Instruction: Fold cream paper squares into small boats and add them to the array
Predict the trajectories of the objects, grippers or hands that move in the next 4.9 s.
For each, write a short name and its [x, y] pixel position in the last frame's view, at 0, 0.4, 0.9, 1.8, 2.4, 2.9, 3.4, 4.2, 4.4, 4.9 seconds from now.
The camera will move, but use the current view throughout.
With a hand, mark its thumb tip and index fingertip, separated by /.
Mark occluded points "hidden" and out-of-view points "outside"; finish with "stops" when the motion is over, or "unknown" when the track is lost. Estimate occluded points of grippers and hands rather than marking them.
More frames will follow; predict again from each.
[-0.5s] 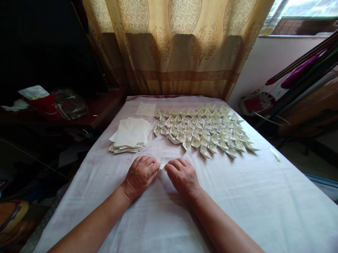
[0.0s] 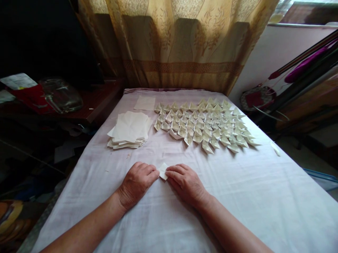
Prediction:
cream folded paper boat: [164, 171] [164, 169] [164, 169] [162, 166] [164, 167] [166, 167] [166, 162] [167, 157] stops
left hand: [156, 175]/[159, 175] [158, 171]/[157, 174] [159, 168]/[156, 171] [159, 169]/[157, 171] [156, 169]/[160, 168] [161, 172]/[160, 172] [160, 162]/[161, 164] [167, 161]/[167, 158] [165, 163]/[165, 156] [166, 165]/[168, 157]
right hand: [168, 176]/[164, 176] [170, 168]/[171, 172] [171, 166]/[172, 171] [163, 170]/[168, 171] [170, 169]/[171, 170] [174, 169]/[175, 170] [173, 166]/[169, 159] [169, 158]/[168, 157] [169, 159]/[168, 158] [167, 161]/[167, 159]

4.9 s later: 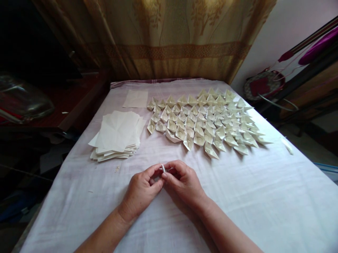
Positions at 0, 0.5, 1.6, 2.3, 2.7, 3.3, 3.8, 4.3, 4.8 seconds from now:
left hand: [163, 179]/[165, 167] [159, 179]/[165, 167] [157, 181]/[164, 175] [156, 185]/[162, 179] [153, 185]/[162, 178] [148, 187]/[162, 181] [149, 188]/[164, 181] [151, 188]/[162, 182] [158, 176]/[158, 174]
right hand: [164, 174]/[163, 170] [167, 175]/[163, 173] [169, 177]/[163, 180] [169, 177]/[161, 173] [168, 180]/[159, 172] [166, 176]/[160, 173] [169, 177]/[164, 174] [168, 177]/[165, 175] [166, 177]/[166, 174]

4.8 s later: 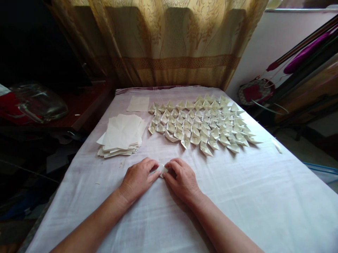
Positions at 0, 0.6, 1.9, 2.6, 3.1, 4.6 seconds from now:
cream folded paper boat: [162, 171] [164, 169] [165, 162] [164, 168] stops
left hand: [158, 171]/[157, 169] [162, 168]/[164, 169] [155, 160]/[154, 164] [162, 175]/[166, 166] [161, 171]/[163, 171] [166, 170]/[163, 175]
right hand: [165, 172]/[165, 169] [167, 169]/[165, 170] [176, 160]/[175, 164] [174, 165]/[170, 167] [175, 165]/[171, 168] [165, 171]/[167, 179]

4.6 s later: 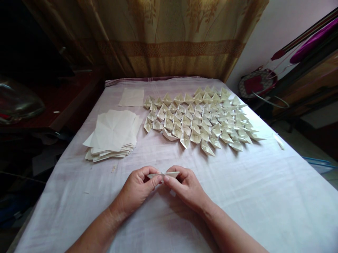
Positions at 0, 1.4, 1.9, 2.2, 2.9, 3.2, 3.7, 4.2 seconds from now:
cream folded paper boat: [163, 175] [162, 168] [162, 173] [164, 177] [159, 178] [157, 178] [158, 179] [159, 181]
left hand: [165, 177]/[161, 181] [158, 169]/[158, 171] [162, 175]/[160, 173] [161, 180]/[163, 174] [156, 178]/[159, 168] [155, 179]/[158, 174] [156, 183]/[160, 177] [156, 184]/[162, 178]
right hand: [163, 177]/[166, 185] [168, 172]/[165, 173] [166, 176]/[163, 174] [169, 171]/[166, 176] [164, 177]/[159, 179] [164, 179]/[159, 179] [161, 184]/[163, 182] [162, 182]/[166, 186]

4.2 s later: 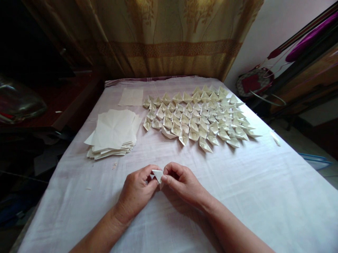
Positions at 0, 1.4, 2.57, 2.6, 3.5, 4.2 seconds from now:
cream folded paper boat: [158, 176] [162, 182] [163, 177] [163, 176] [160, 167] [161, 167]
left hand: [156, 180]/[162, 174] [165, 178]/[162, 181] [158, 169]/[159, 170] [158, 169]/[158, 171] [159, 166]/[156, 169] [156, 172]/[159, 167]
right hand: [161, 177]/[165, 181] [161, 185]/[165, 175] [163, 169]/[166, 173] [163, 168]/[166, 173] [168, 168]/[166, 172] [167, 169]/[166, 173]

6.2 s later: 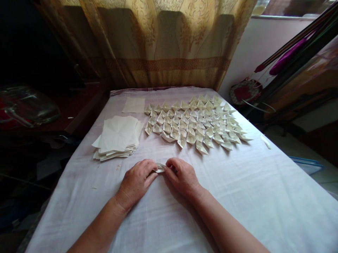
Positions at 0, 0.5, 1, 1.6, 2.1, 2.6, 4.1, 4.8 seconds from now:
cream folded paper boat: [160, 169] [155, 167] [156, 166] [159, 168] [156, 166] [166, 154] [191, 150] [190, 150]
left hand: [154, 173]/[157, 172] [154, 171]/[156, 173] [154, 171]/[156, 173] [151, 171]/[153, 169] [150, 168]/[153, 163] [150, 166]/[151, 157] [131, 152]/[132, 147] [120, 149]/[123, 146]
right hand: [166, 167]/[166, 168] [161, 163]/[161, 170] [163, 161]/[164, 165] [164, 175]/[163, 166] [164, 173]/[161, 172] [173, 164]/[168, 165] [192, 152]/[190, 155] [169, 170]/[169, 173]

